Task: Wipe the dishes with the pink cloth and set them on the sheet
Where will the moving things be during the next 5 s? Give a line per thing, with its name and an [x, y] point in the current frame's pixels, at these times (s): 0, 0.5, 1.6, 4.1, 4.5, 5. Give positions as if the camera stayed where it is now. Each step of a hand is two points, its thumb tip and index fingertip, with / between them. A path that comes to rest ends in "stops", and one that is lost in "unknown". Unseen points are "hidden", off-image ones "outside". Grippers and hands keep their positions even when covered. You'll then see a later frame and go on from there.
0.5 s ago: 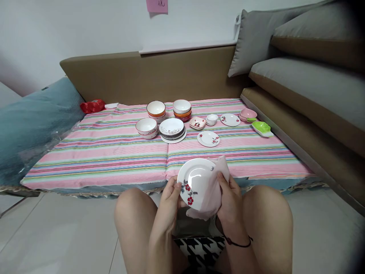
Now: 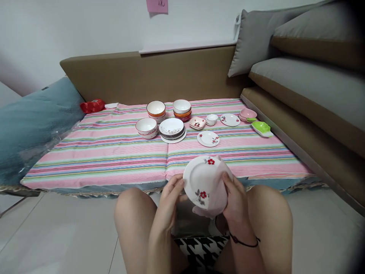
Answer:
white plate with red flowers: [205, 183] [197, 181] [202, 181] [187, 191] [189, 194] [192, 202]
pink cloth: [217, 194] [210, 193] [220, 199] [197, 187] [197, 183] [198, 181]
left hand: [188, 180]/[191, 176] [183, 178]/[185, 176] [189, 179]/[192, 178] [176, 175]/[180, 182] [175, 175]/[180, 178] [183, 179]/[185, 189]
right hand: [223, 172]/[219, 167] [215, 170]/[210, 165] [222, 170]/[216, 169] [198, 213]/[184, 210] [199, 188]/[193, 189] [197, 188]/[192, 185]

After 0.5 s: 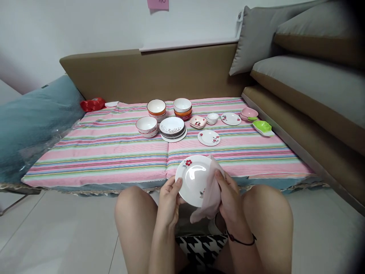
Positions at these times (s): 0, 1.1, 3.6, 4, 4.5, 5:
white plate with red flowers: [197, 180] [202, 180] [188, 190] [190, 193] [193, 201] [193, 204]
pink cloth: [211, 192] [221, 199] [198, 187] [197, 182] [199, 180] [208, 206]
left hand: [184, 177]/[186, 175] [190, 178]/[192, 177] [177, 174]/[180, 181] [175, 173]/[180, 177] [184, 178]/[186, 188] [184, 179]/[187, 187]
right hand: [216, 169]/[211, 164] [223, 169]/[217, 168] [199, 212]/[184, 209] [200, 187]/[194, 188] [198, 187]/[192, 184] [199, 183]/[197, 177]

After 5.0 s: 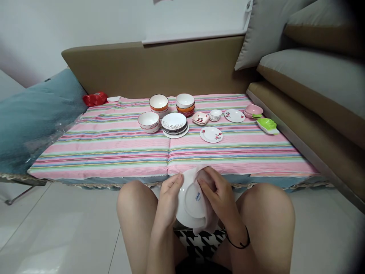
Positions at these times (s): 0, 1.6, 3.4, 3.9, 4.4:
white plate with red flowers: [194, 199] [190, 207] [194, 214] [194, 180] [202, 215]
pink cloth: [208, 202] [209, 217] [216, 212] [203, 213] [215, 194]
right hand: [200, 179]/[198, 173] [201, 179]/[205, 191] [201, 182]/[208, 195] [216, 171]/[209, 173] [209, 182]/[206, 188]

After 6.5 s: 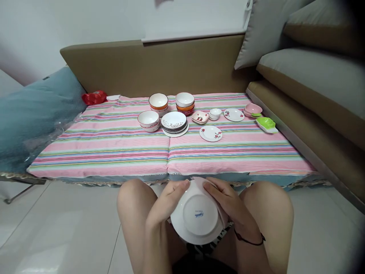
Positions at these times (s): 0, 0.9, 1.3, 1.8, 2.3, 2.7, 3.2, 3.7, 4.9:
white plate with red flowers: [199, 212] [202, 173] [201, 192] [197, 174] [199, 190] [186, 173] [195, 184] [184, 179] hidden
pink cloth: [217, 202] [206, 201] [222, 195] [205, 203] [219, 193] [204, 198] [215, 194] [221, 170] [195, 190]
left hand: [188, 181]/[189, 192] [181, 168]/[187, 168] [187, 169]/[190, 179] [174, 169]/[181, 166] [183, 166]/[188, 174] [162, 168]/[170, 164] [173, 167]/[181, 171] [161, 169]/[169, 168] unknown
right hand: [203, 184]/[200, 190] [224, 169]/[218, 169] [215, 171]/[210, 173] [220, 170]/[213, 168] [213, 169]/[208, 170] [208, 169]/[200, 172] [218, 167]/[210, 168] [234, 179]/[219, 167] [198, 194]/[190, 177]

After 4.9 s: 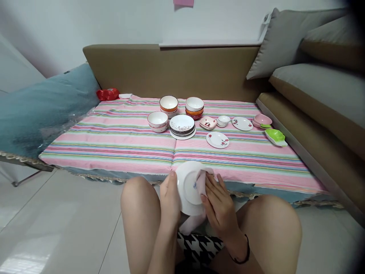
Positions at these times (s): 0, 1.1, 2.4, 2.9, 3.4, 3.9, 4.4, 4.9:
white plate with red flowers: hidden [198, 191] [199, 176] [177, 157] [173, 131] [208, 134] [210, 141] [216, 127]
pink cloth: [200, 194] [205, 189] [193, 179] [225, 160] [208, 140] [204, 139] stops
right hand: [204, 198]/[198, 181] [200, 191]/[196, 170] [189, 189]/[182, 172] [212, 149]/[203, 151] [221, 130]/[219, 130] [216, 135]/[206, 139] [215, 140]/[212, 143] [226, 134]/[224, 141]

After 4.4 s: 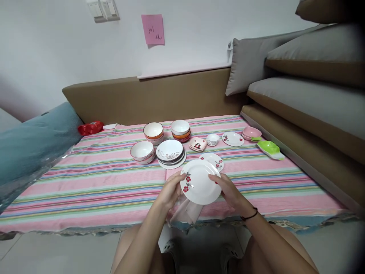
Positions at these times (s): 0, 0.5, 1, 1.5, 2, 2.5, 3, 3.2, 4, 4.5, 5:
white plate with red flowers: [201, 182] [206, 158] [234, 140] stops
pink cloth: [186, 211] [186, 211] [193, 191] [194, 184] [195, 181] [195, 181] [193, 192] [193, 192] [189, 202] [190, 202] [182, 198]
left hand: [187, 173]/[190, 170] [180, 167]/[186, 164] [183, 201]/[182, 192] [181, 207]/[180, 188] [182, 211]/[180, 188] [184, 212]/[182, 186] [190, 209]/[185, 186] [190, 206]/[185, 186] [184, 187]/[181, 184] [186, 185]/[183, 182] [165, 171]/[164, 170]
right hand: [208, 173]/[205, 175] [219, 163]/[219, 171] [238, 143]/[235, 144] [233, 142]/[231, 143] [233, 142]/[232, 144] [232, 144]/[230, 147] [219, 161]/[221, 163] [217, 175]/[220, 174] [207, 196]/[197, 194] [205, 191]/[201, 194] [206, 190]/[203, 192]

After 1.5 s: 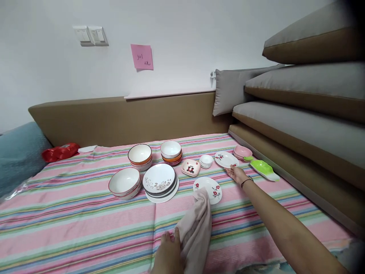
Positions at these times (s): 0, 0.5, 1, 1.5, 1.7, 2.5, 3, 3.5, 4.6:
pink cloth: [196, 231] [196, 224] [196, 225] [196, 247] [197, 250] outside [195, 272] outside outside
left hand: [178, 264]/[176, 229] [181, 270]/[176, 229] [184, 272]/[178, 227] [191, 266]/[181, 226] [191, 261]/[182, 226] [182, 229]/[177, 224] [183, 225]/[179, 221] [157, 209]/[156, 207] [196, 225]/[199, 226]
right hand: [229, 163]/[227, 164] [229, 163]/[228, 165] [227, 165]/[226, 169] [218, 188]/[221, 190] [219, 207]/[221, 205] [212, 242]/[199, 239] [208, 234]/[203, 238] [209, 234]/[206, 237] [219, 213]/[215, 208]

